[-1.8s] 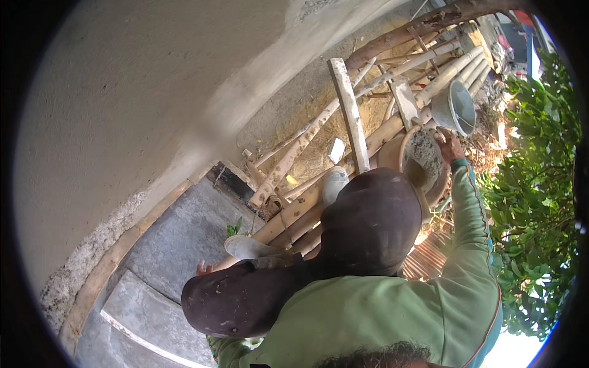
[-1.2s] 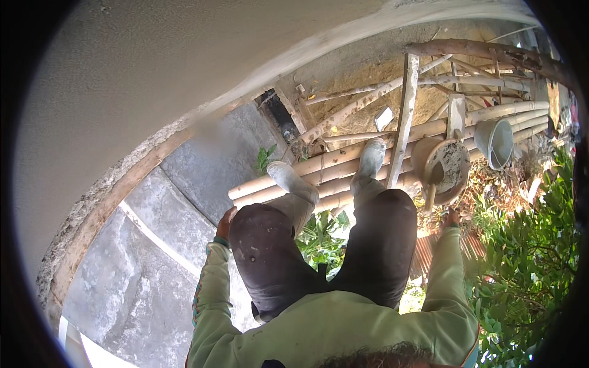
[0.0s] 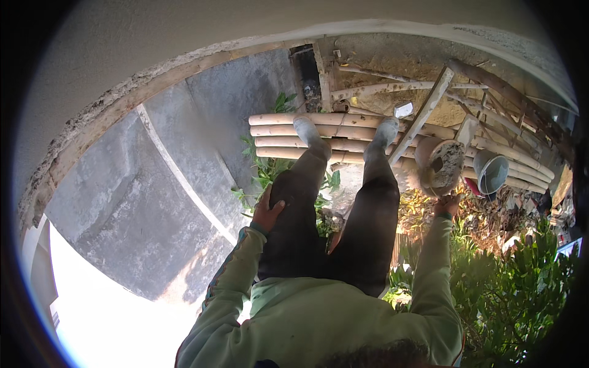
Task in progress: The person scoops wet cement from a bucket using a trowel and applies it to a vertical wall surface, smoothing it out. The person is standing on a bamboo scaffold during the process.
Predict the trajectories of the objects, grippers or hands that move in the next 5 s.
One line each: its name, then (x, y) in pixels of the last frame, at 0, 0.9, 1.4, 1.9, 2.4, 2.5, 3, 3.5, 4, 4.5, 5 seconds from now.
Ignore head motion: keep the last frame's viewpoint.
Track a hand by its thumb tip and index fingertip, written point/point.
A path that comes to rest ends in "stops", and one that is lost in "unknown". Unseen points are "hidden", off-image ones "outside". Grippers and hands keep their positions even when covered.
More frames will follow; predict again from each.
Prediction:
orange cement bucket: (442, 167) (281, 120) (239, 141) (251, 130) (231, 140) (235, 137) (250, 126) (256, 136) (255, 140) (253, 140) (260, 138)
wooden-handled metal trowel: (436, 172) (278, 130) (235, 152) (254, 138) (254, 157) (269, 150) (272, 71) (287, 63) (243, 113) (253, 127) (257, 137)
left hand: (282, 203)/(271, 186) (293, 147)/(303, 146) (240, 160)/(247, 160) (253, 166)/(251, 167) (228, 152)/(222, 155) (232, 155)/(226, 158) (255, 162)/(254, 163) (237, 162)/(234, 163) (238, 161)/(236, 159) (237, 161)/(235, 158) (247, 167)/(245, 164)
right hand: (460, 192)/(452, 192) (297, 158)/(303, 151) (252, 175)/(249, 164) (277, 154)/(268, 139) (287, 148)/(271, 141) (298, 126)/(283, 124) (282, 88)/(282, 78) (301, 80)/(297, 71) (242, 116)/(242, 109) (257, 128)/(258, 121) (263, 135)/(266, 126)

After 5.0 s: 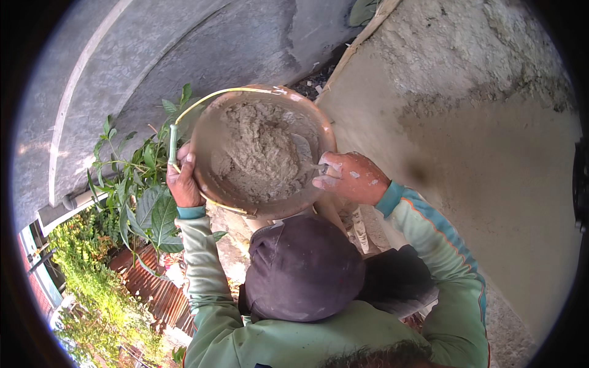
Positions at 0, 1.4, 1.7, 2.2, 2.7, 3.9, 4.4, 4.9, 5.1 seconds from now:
wooden-handled metal trowel: (290, 158) (414, 106) (421, 136) (409, 97) (423, 118) (338, 152) (444, 110) (438, 96) (465, 127)
left hand: (188, 155)/(189, 146) (177, 160)/(177, 152) (178, 162)/(179, 154) (175, 161)/(178, 153) (182, 155)/(188, 145) (180, 166)/(185, 155) stops
right hand: (320, 180)/(332, 171) (418, 135)/(425, 135) (418, 158)/(424, 155) (407, 121)/(411, 121) (425, 154)/(426, 148) (379, 180)/(375, 174) (450, 143)/(451, 139) (436, 121)/(438, 122) (458, 154)/(457, 155)

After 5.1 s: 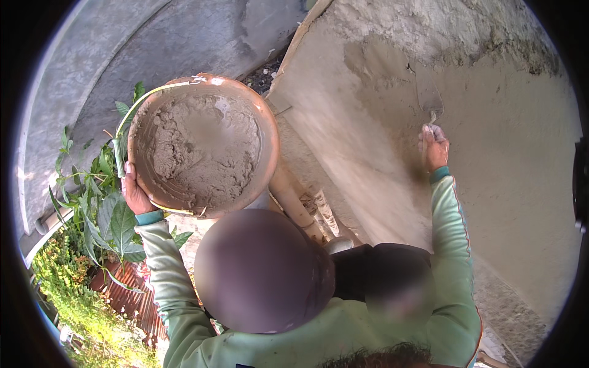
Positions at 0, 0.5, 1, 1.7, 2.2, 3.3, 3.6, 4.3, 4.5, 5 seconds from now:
orange cement bucket: (202, 145) (202, 143) (201, 147) (202, 145) (200, 144) (203, 143) (202, 144) (191, 143) stops
wooden-handled metal trowel: (431, 101) (386, 66) (393, 123) (444, 120) (372, 77) (373, 95) (380, 110) (431, 112) (415, 100) (408, 109)
right hand: (425, 129)/(424, 130) (390, 89)/(389, 95) (396, 146)/(403, 143) (426, 146)/(427, 144) (379, 93)/(381, 98) (372, 115)/(378, 113) (377, 128)/(382, 126) (422, 131)/(420, 130) (413, 127)/(408, 128) (403, 132)/(407, 131)

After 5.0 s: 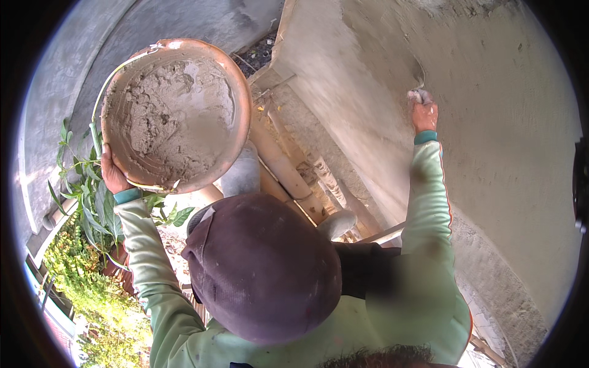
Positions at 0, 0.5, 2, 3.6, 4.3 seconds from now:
wooden-handled metal trowel: (416, 70) (418, 32) (393, 84) (196, 76) (177, 143)
left hand: (104, 150)/(112, 139) (102, 151)/(109, 140) (101, 151)/(110, 138) (110, 155)/(110, 151) (117, 173)/(115, 173)
right hand: (411, 96)/(415, 95) (417, 57)/(412, 56) (388, 111)/(395, 109) (223, 97)/(231, 88) (218, 153)/(231, 138)

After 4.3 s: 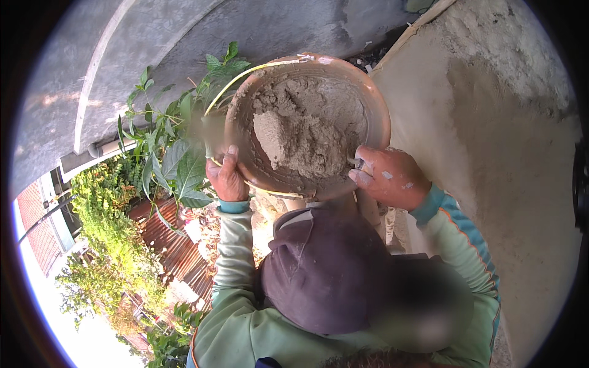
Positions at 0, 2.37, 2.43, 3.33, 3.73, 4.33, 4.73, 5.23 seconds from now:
wooden-handled metal trowel: (318, 150) (439, 79) (422, 74) (334, 154) (426, 92) (460, 74) (454, 29) (507, 51)
left hand: (232, 149)/(228, 147) (242, 152)/(228, 122) (243, 151)/(227, 119) (226, 142)/(222, 118) (227, 141)/(225, 120) (226, 143)/(225, 123) (226, 144)/(224, 126) (229, 142)/(225, 114)
right hand: (356, 175)/(368, 166) (468, 123)/(470, 112) (457, 120)/(461, 106) (388, 188)/(392, 174) (452, 107)/(452, 114) (467, 98)/(473, 96) (455, 45)/(463, 48) (512, 93)/(517, 74)

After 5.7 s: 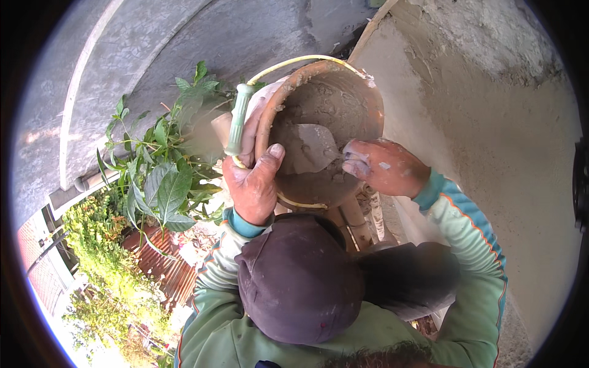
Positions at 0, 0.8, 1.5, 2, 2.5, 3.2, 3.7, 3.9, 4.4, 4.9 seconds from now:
orange cement bucket: (318, 135) (254, 152) (258, 154) (255, 153) (256, 153) (259, 152) stops
wooden-handled metal trowel: (315, 150) (386, 131) (432, 67) (416, 31) (450, 31) (409, 40) (433, 76) (418, 38) (435, 86) (439, 114)
left hand: (278, 152)/(264, 105) (200, 196)/(189, 172) (202, 195)/(192, 173) (200, 194)/(190, 173) (200, 193)/(189, 174) (199, 193)/(190, 176) (199, 194)/(187, 179) (197, 193)/(187, 177) stops
right hand: (354, 167)/(360, 156) (416, 150)/(418, 138) (440, 91)/(442, 93) (417, 49)/(421, 48) (462, 51)/(459, 50) (422, 46)/(425, 43) (438, 91)/(442, 89) (432, 57)/(436, 56) (439, 107)/(441, 104) (444, 130)/(446, 127)

